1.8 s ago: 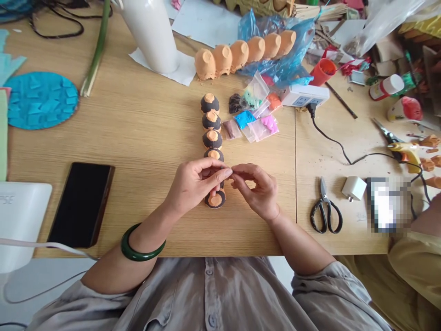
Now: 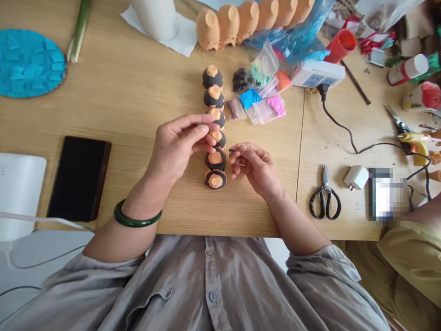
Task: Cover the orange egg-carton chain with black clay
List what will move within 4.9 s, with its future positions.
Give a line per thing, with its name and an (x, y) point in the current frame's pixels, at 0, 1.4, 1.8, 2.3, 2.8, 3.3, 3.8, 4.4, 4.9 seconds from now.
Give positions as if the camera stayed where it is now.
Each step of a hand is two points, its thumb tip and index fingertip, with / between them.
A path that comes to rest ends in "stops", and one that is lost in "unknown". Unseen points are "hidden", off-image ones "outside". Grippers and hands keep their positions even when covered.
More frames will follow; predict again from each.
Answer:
small piece of black clay: (232, 151) (225, 163) (223, 151) hidden hidden hidden hidden hidden hidden
left hand: (216, 128)/(214, 122) (212, 127)/(214, 133) (203, 125)/(206, 129) (207, 127)/(205, 133) (204, 126)/(207, 135) (206, 128)/(206, 132) (205, 127)/(208, 137) (206, 129)/(206, 138) (207, 130)/(208, 135)
right hand: (238, 146)/(231, 153) (231, 169)/(224, 161) (231, 150)/(224, 149) (215, 168)/(211, 175) (214, 173)/(209, 178) (217, 172)/(207, 174) (221, 167)/(214, 172) (217, 175)/(212, 181) (228, 155)/(224, 153)

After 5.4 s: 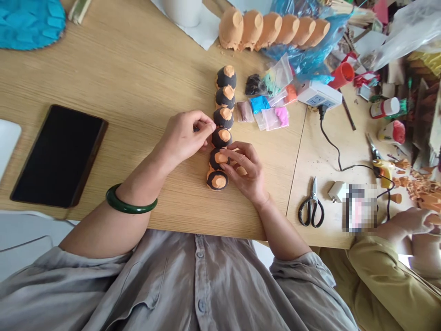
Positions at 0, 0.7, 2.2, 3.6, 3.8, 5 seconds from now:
egg-carton strip covered in black clay: (223, 128) (231, 102) (240, 110) (242, 109) (238, 112) (246, 107)
left hand: (215, 127)/(214, 132) (244, 154)/(226, 148) (260, 176)/(247, 173) (256, 176)/(247, 171) stops
right hand: (222, 163)/(217, 153) (253, 147)/(239, 135) (259, 148)/(249, 161) (265, 149)/(250, 158) (262, 150)/(248, 159) (270, 144)/(250, 152)

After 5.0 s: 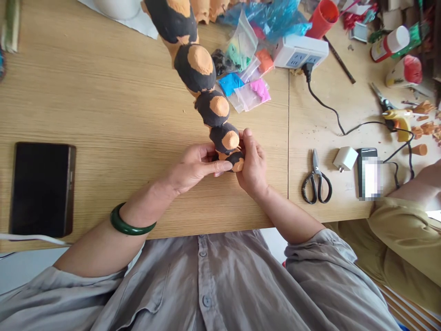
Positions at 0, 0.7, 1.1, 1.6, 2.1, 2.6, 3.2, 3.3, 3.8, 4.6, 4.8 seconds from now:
egg-carton strip covered in black clay: (205, 89) (208, 86) (206, 90) (201, 97) (205, 96) (193, 108) (189, 108) (190, 109) (210, 135) (198, 151) (198, 151)
left hand: (237, 166)/(227, 164) (234, 158)/(226, 161) (240, 161)/(233, 161) (240, 166)/(232, 162) (239, 167)/(237, 158) (198, 107)/(195, 130) (192, 110)/(189, 124) (191, 110)/(187, 122) (215, 143)/(209, 149) (157, 77)/(190, 112) (163, 84)/(213, 111)
right hand: (246, 125)/(228, 140) (250, 123)/(223, 134) (247, 126)/(225, 139) (245, 128)/(224, 142) (248, 125)/(225, 138) (231, 132)/(220, 150) (233, 125)/(218, 145) (233, 125)/(218, 144) (227, 127)/(218, 142) (219, 149)/(209, 148) (226, 143)/(216, 135)

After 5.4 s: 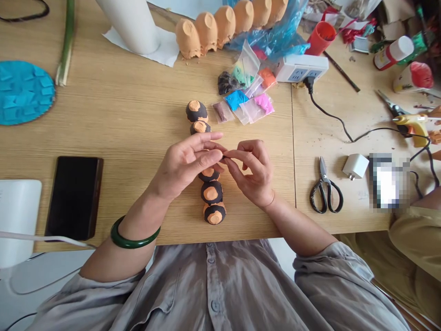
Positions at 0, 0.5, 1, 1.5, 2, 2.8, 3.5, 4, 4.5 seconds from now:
small piece of black clay: (224, 156) (225, 156) (224, 160) (228, 146) (227, 151) (224, 157) (226, 150) (231, 142) (228, 144)
left hand: (227, 149)/(226, 139) (229, 149)/(220, 164) (230, 153)/(220, 167) (218, 137)/(219, 139) (224, 145)/(226, 153) (205, 128)/(214, 132) (203, 127)/(204, 134) (204, 131)/(206, 132) (211, 147)/(215, 143)
right hand: (226, 158)/(223, 155) (225, 160)/(222, 155) (223, 161)/(223, 161) (234, 144)/(225, 148) (228, 154)/(224, 149) (229, 153)/(222, 149) (226, 149)/(227, 148) (232, 143)/(233, 141) (230, 147)/(229, 144)

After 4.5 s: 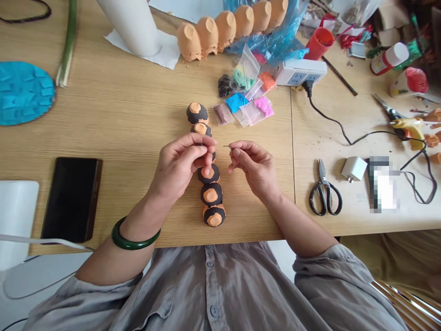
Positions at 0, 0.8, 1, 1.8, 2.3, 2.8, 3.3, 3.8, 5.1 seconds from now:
egg-carton strip covered in black clay: (207, 163) (207, 163) (207, 163) (207, 163) (207, 163) (207, 163) (200, 174) (197, 183) (201, 188)
small piece of black clay: (228, 146) (227, 153) (227, 153) (230, 151) (230, 153) (227, 146) (225, 138) (222, 131) (207, 129)
left hand: (211, 149)/(215, 145) (224, 156)/(229, 157) (224, 156)/(228, 159) (215, 144)/(215, 141) (182, 124)/(185, 124) (182, 122)/(184, 119) (190, 123)/(185, 129) (197, 116)/(197, 134) (204, 123)/(198, 141)
right hand: (230, 149)/(229, 146) (226, 154)/(228, 147) (225, 156)/(227, 147) (230, 147)/(232, 155) (228, 146)/(231, 158) (219, 116)/(221, 133) (215, 119)/(217, 138) (221, 117)/(223, 135) (200, 125)/(209, 133)

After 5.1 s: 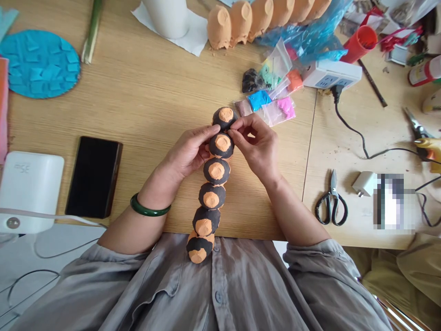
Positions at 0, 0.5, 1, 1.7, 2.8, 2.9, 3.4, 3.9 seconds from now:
left hand: (225, 120)/(217, 138) (225, 120)/(223, 135) (223, 126)/(222, 137) (227, 129)/(219, 143) (235, 135)/(221, 146) (236, 135)/(221, 147) (235, 139)/(223, 145) (230, 132)/(225, 139)
right hand: (224, 124)/(230, 132) (224, 125)/(234, 119) (224, 126)/(232, 137) (226, 135)/(232, 144) (224, 135)/(237, 141) (224, 136)/(237, 141) (223, 136)/(239, 146) (239, 133)/(234, 136)

